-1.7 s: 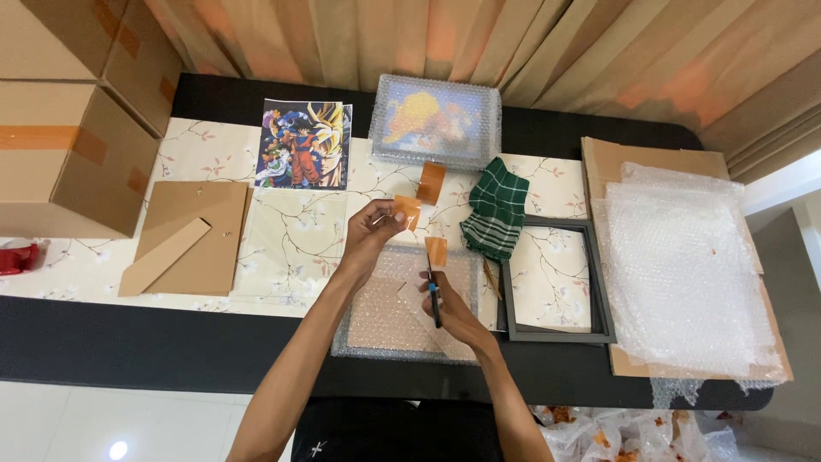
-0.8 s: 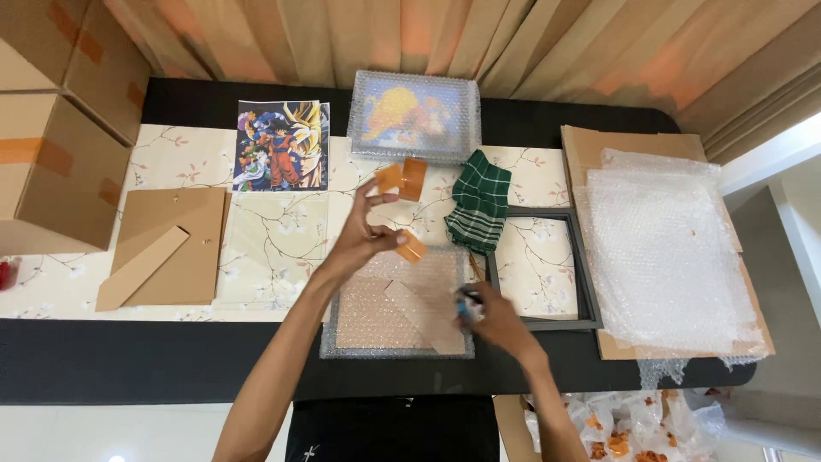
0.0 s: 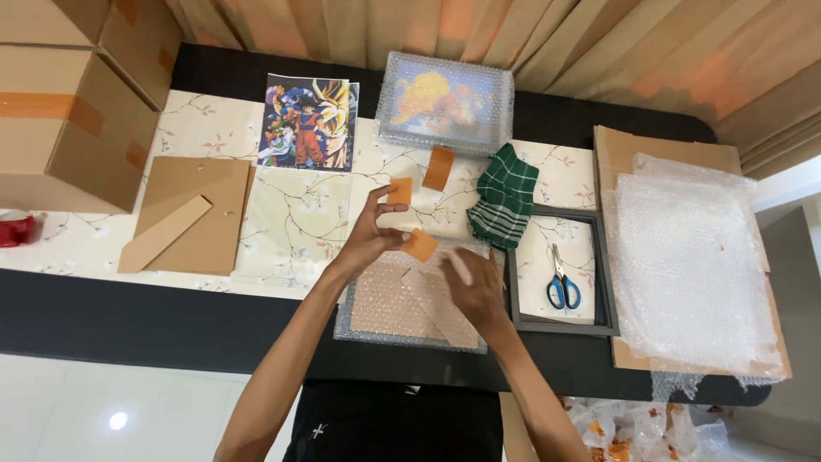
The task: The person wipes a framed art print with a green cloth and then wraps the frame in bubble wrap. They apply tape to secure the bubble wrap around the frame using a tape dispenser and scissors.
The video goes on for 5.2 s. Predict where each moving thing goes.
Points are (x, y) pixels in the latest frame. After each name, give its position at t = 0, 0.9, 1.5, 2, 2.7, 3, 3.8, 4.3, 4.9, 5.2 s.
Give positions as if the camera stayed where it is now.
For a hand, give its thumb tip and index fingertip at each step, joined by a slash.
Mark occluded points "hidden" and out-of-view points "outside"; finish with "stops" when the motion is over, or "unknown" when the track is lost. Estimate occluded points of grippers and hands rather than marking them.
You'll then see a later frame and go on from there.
piece of orange tape: (419, 244) (383, 249) (364, 252) (368, 256) (375, 260) stops
piece of orange tape: (400, 191) (362, 209) (349, 215) (359, 217) (355, 213) (358, 212) (408, 226) (474, 251) (466, 285) (468, 283)
left hand: (410, 239)/(391, 186) (352, 241)/(367, 209) (347, 248)/(359, 213) (360, 250)/(368, 216) (356, 250)/(360, 211) (358, 251)/(364, 212) (403, 232)/(404, 222) (417, 248)/(429, 229) (437, 295)/(451, 281) (435, 294)/(451, 281)
right hand: (450, 265)/(457, 247) (378, 250)/(377, 252) (370, 266)/(366, 262) (369, 269)/(367, 264) (356, 307)/(354, 276) (358, 305)/(354, 277) (417, 241)/(422, 228) (472, 256)/(471, 264) (472, 285)/(469, 297) (474, 285)/(472, 295)

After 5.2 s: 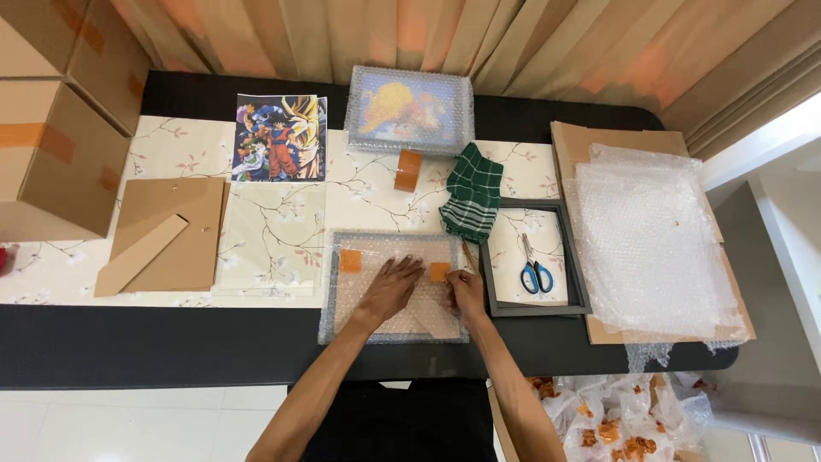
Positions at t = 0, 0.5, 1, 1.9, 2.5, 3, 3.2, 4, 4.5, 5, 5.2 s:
bubble-wrapped frame with dark portrait: (394, 286) (394, 286) (394, 286) (394, 286) (394, 286) (394, 286) (394, 286) (395, 283) (417, 246) (402, 283) (396, 288)
left hand: (411, 286)/(425, 273) (413, 282)/(427, 272) (420, 281)/(433, 271) (405, 282)/(420, 272) (351, 269)/(351, 254) (339, 264)/(321, 247) (345, 257)/(325, 252) (349, 246)/(330, 242) (356, 209)/(357, 206) (353, 242)/(357, 254) (349, 250)/(354, 264)
right hand: (448, 274)/(446, 283) (448, 277)/(444, 285) (448, 278)/(444, 286) (425, 298)/(431, 273) (445, 282)/(448, 268) (421, 291)/(427, 268) (418, 291)/(428, 268) (394, 316)/(385, 304) (427, 291)/(433, 297) (435, 265)/(465, 264) (436, 275)/(455, 270)

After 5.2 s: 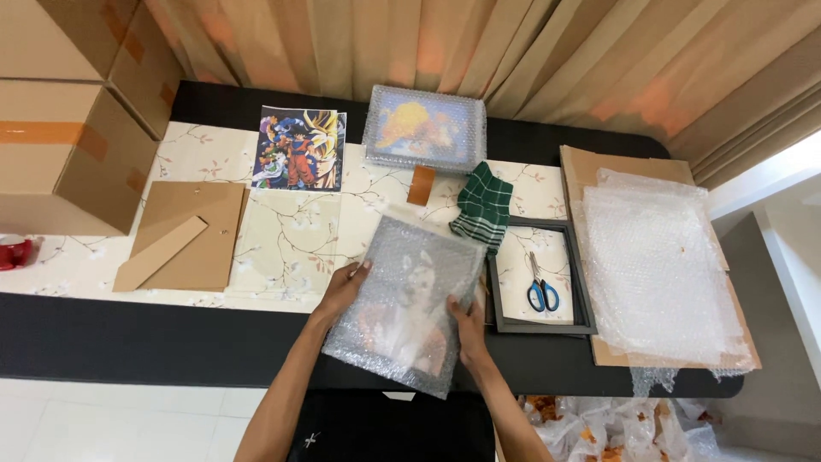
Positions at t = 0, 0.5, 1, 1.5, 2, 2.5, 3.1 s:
bubble-wrapped frame with dark portrait: (407, 300) (401, 300) (390, 276) (443, 111) (424, 115) stops
left hand: (365, 260)/(368, 274) (362, 252)/(364, 266) (323, 227)/(342, 233) (377, 303)/(384, 290) (387, 306)/(388, 287) stops
right hand: (449, 288)/(466, 285) (437, 313)/(442, 294) (438, 289)/(436, 267) (459, 154)/(460, 159) (431, 141)/(436, 145) (428, 138)/(430, 139) (429, 142)/(434, 145)

